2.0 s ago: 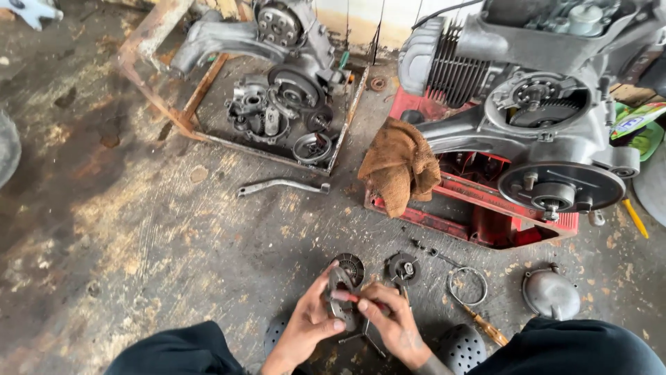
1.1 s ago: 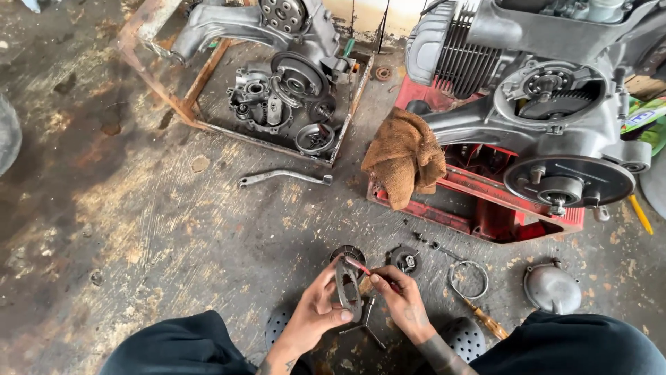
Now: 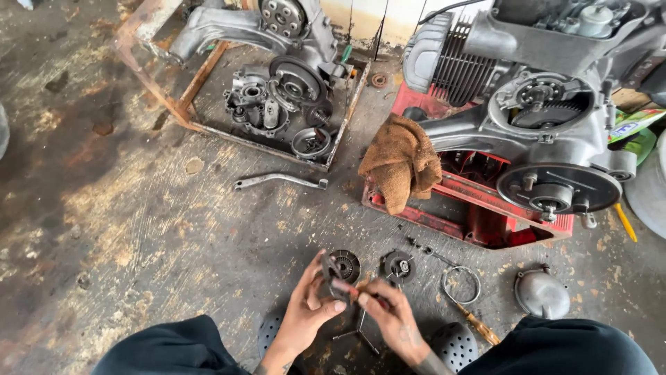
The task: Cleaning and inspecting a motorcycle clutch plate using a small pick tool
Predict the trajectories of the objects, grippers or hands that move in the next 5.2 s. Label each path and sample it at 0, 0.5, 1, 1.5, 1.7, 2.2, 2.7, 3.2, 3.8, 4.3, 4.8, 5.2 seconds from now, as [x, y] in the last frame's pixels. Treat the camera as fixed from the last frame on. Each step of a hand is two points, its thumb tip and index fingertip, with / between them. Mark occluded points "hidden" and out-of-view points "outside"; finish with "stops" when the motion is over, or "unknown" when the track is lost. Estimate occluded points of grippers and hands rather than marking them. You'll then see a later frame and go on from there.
steel clutch plate with inner teeth: [333, 279] [318, 270] [316, 267] [321, 277] [321, 282] [337, 291] [368, 294] [362, 293] [336, 299] [324, 290] [327, 298] [339, 310]
small red-handled brush: [360, 294] [350, 298] [352, 296] [372, 271] [358, 302] [379, 294] [412, 277] [388, 285] [352, 316] [356, 321] [356, 311] [361, 295]
left hand: [346, 307]/[327, 252] [335, 297]/[299, 243] [317, 291]/[308, 236] [310, 298]/[319, 245] [305, 297]/[326, 248] [324, 317]/[332, 252] [366, 333]/[352, 266] [359, 327]/[351, 268] [348, 338]/[323, 268] [336, 328]/[307, 255] [307, 324]/[330, 261] [318, 331]/[348, 280]
right hand: [360, 298]/[355, 301] [359, 309]/[352, 315] [356, 303]/[352, 306] [383, 282]/[380, 277] [367, 308]/[363, 306] [378, 303]/[363, 307] [402, 299]/[400, 292] [375, 309]/[373, 301] [359, 325]/[353, 330] [368, 321]/[355, 322] [371, 312]/[363, 301] [371, 300]/[378, 304]

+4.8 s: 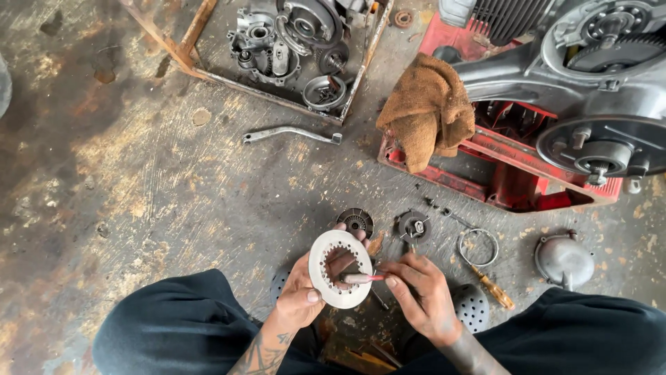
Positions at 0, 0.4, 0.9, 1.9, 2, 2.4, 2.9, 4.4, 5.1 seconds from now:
steel clutch plate with inner teeth: [340, 269] [352, 278] [359, 263] [348, 255] [341, 254] [340, 260] [430, 285] [340, 219] [339, 208]
small red-handled brush: [373, 278] [378, 261] [369, 284] [472, 267] [472, 272] [472, 264] [465, 278] stops
left hand: [319, 297]/[344, 228] [330, 302]/[363, 247] [346, 297]/[349, 227] [292, 241]/[301, 226] [291, 234]/[297, 229] [294, 241]/[298, 227] [378, 238]/[385, 236] [349, 255]/[346, 237] [345, 251]/[348, 235]
right hand: [389, 280]/[380, 269] [389, 267]/[396, 271] [375, 289]/[383, 295] [478, 280]/[482, 277] [477, 282]/[483, 282] [479, 279]/[477, 275] [389, 253]/[382, 233] [392, 263]/[396, 250] [384, 252]/[390, 243]

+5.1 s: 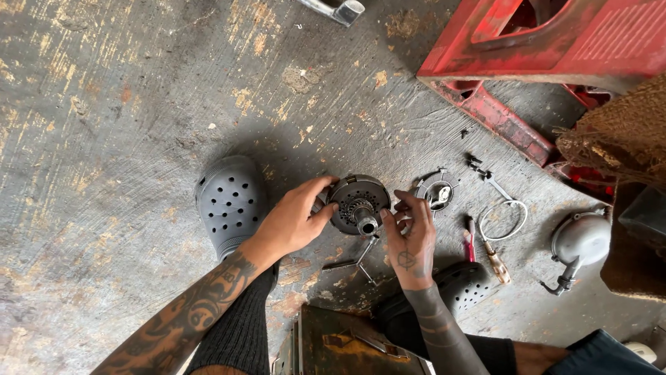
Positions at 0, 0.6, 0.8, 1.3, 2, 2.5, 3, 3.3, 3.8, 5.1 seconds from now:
steel clutch plate with inner teeth: [360, 206] [363, 207] [365, 206] [387, 198] [391, 204] [406, 213] stops
small red-handled brush: [470, 240] [470, 240] [470, 240] [470, 240] [470, 240] [470, 240] [470, 240] [470, 240] [470, 240] [518, 163]
clutch plate with outer tabs: [437, 192] [437, 192] [437, 192] [437, 192] [437, 192] [437, 187] [439, 220] [433, 236] [372, 228] hidden
left hand: [333, 209]/[336, 179] [337, 206]/[339, 178] [334, 207]/[340, 180] [337, 199]/[340, 177] [336, 201]/[339, 178] [338, 210]/[332, 166] [401, 223]/[395, 180] [391, 189]/[387, 182] [337, 179]/[387, 167] unknown
right hand: [388, 208]/[396, 191] [386, 204]/[393, 192] [386, 204]/[391, 190] [387, 194]/[390, 178] [382, 199]/[388, 185] [406, 192]/[453, 185] [441, 241]/[444, 219] [414, 278]/[451, 218] [336, 291]/[373, 203] [504, 187]/[510, 179]

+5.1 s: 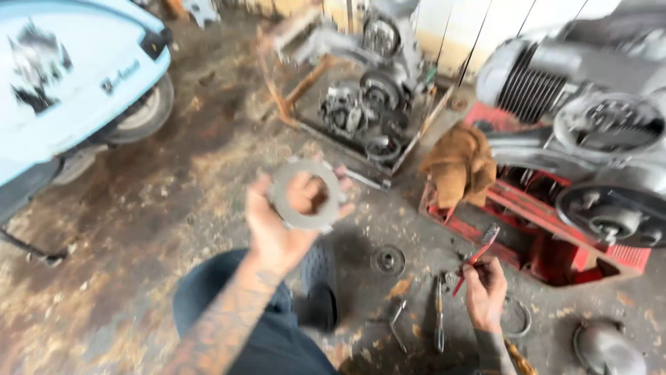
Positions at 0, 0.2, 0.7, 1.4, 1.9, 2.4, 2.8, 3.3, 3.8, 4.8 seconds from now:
small red-handled brush: [476, 257] [433, 239] [388, 264] [424, 257] [416, 260] [392, 277] [386, 278] [386, 265] [393, 257] [403, 265]
clutch plate with outer tabs: [305, 194] [318, 216] [339, 242] [353, 247] [354, 249] [354, 254] [361, 260] [370, 265] [373, 263] [341, 243]
left hand: [263, 173]/[320, 153] [274, 206]/[323, 171] [302, 234]/[350, 206] [318, 240]/[370, 219] [320, 239]/[371, 222] [323, 242]/[367, 216] [334, 241]/[378, 224] [349, 248]/[387, 230] [345, 256]/[383, 224] [308, 240]/[342, 203]
right hand: [469, 269]/[471, 264] [435, 270]/[434, 257] [397, 276]/[397, 268] [437, 270]/[444, 255] [430, 272]/[434, 257] [402, 287]/[407, 271] [397, 289]/[403, 275] [395, 278]/[400, 264] [400, 271]/[407, 260] [408, 276]/[412, 265]

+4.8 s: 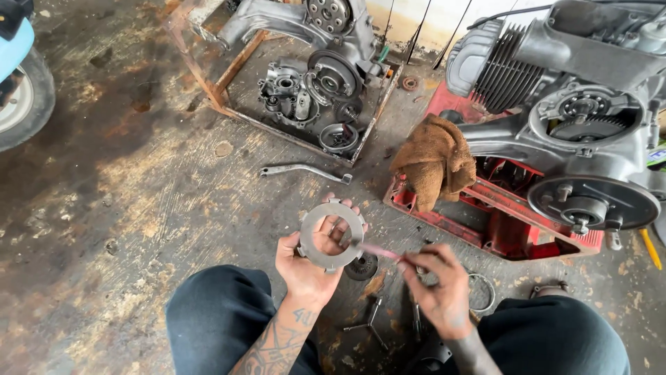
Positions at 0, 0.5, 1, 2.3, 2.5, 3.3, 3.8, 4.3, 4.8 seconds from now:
small red-handled brush: [395, 256] [375, 270] [379, 258] [400, 249] [390, 257] [394, 262] [376, 261] [399, 245] [408, 255]
clutch plate with outer tabs: [332, 235] [333, 242] [358, 255] [364, 246] [360, 249] [342, 240] [352, 248] [364, 254] [344, 240]
left hand: [297, 233]/[331, 195] [303, 239]/[327, 200] [335, 249]/[362, 217] [331, 238]/[366, 226] [320, 235]/[366, 216] [311, 232]/[334, 204] [326, 236]/[356, 204] [341, 236]/[383, 226] [311, 226]/[351, 206]
right hand: [400, 268]/[404, 256] [383, 283]/[386, 270] [389, 271]/[395, 258] [409, 263]/[414, 249] [400, 270]/[405, 255] [401, 273]/[405, 260] [389, 273]/[392, 257] [402, 256]/[408, 247] [412, 263]/[418, 257]

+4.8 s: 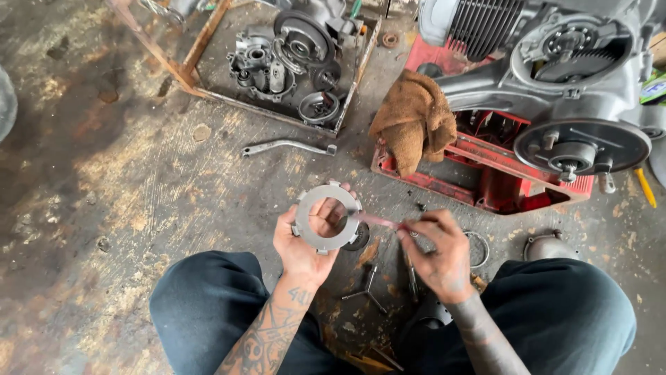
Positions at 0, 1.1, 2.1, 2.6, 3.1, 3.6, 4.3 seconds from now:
small red-handled brush: [394, 225] [368, 237] [408, 222] [388, 238] [363, 258] [366, 251] [403, 218]
clutch plate with outer tabs: [328, 217] [358, 232] [336, 223] [325, 220] [323, 221] [349, 234] [360, 241]
left hand: [291, 206]/[332, 181] [334, 214]/[371, 193] [304, 211]/[344, 188] [292, 212]/[326, 182] [292, 213]/[317, 179] [323, 223]/[353, 191] [332, 222]/[372, 208]
right hand: [399, 233]/[405, 226] [382, 247]/[386, 233] [415, 234]/[423, 220] [396, 248]/[399, 236] [374, 267]/[375, 256] [377, 260]/[381, 248] [406, 231]/[413, 220]

